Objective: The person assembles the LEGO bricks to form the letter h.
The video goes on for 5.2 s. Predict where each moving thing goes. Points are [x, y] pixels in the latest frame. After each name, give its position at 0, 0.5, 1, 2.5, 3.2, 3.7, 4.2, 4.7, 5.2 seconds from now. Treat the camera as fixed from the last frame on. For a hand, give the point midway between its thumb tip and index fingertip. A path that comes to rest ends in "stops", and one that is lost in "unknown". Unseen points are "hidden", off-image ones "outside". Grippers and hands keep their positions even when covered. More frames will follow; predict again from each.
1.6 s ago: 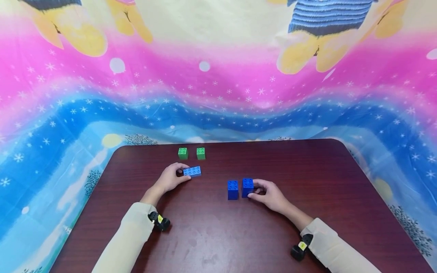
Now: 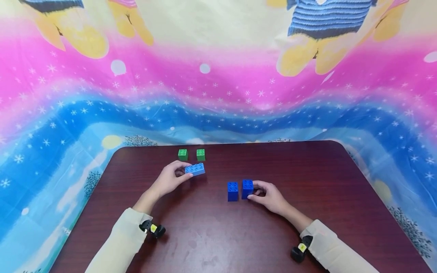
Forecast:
light blue 2x4 brick: [195, 169] [205, 169] [215, 172] [238, 183] stops
left hand: [194, 171] [203, 171] [214, 174] [238, 184] stops
right hand: [250, 192] [250, 192] [250, 192] [250, 191] [250, 191] [246, 181] [246, 182] stops

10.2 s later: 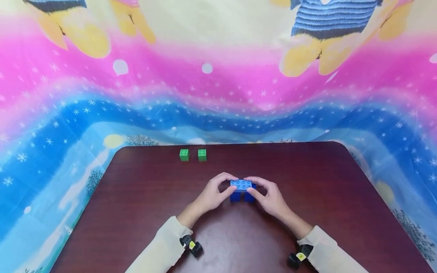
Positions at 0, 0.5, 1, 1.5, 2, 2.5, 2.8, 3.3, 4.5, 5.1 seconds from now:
left hand: [240, 184] [241, 185] [241, 184] [240, 185] [239, 185] [239, 186] [232, 184] [216, 180] [192, 163] [185, 153]

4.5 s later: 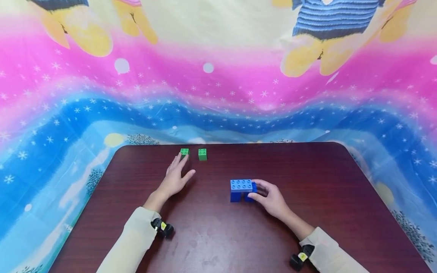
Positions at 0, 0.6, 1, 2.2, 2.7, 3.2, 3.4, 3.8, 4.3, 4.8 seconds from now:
green 2x2 brick: [185, 154] [185, 154] [185, 154] [186, 155] [185, 156] [186, 155] [186, 155] [187, 155] [194, 154] [204, 159]
left hand: [193, 163] [185, 153] [185, 151] [187, 154] [187, 155] [187, 153] [187, 153] [189, 151] [196, 151] [205, 156]

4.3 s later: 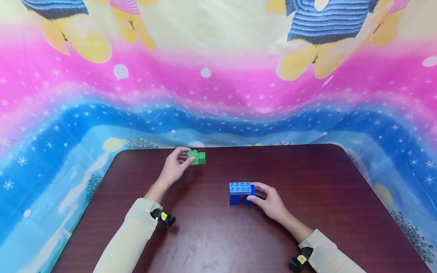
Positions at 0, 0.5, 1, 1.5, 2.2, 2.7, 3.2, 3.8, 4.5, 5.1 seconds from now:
green 2x2 brick: [193, 157] [202, 162] [212, 166] [220, 169] [232, 178] [235, 182] stops
left hand: [194, 154] [204, 159] [214, 164] [222, 169] [235, 178] [237, 182] [237, 183] stops

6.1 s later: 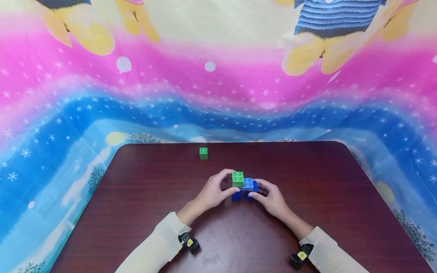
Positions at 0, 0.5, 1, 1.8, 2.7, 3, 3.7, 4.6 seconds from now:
left hand: [240, 182] [231, 180] [220, 180] unknown

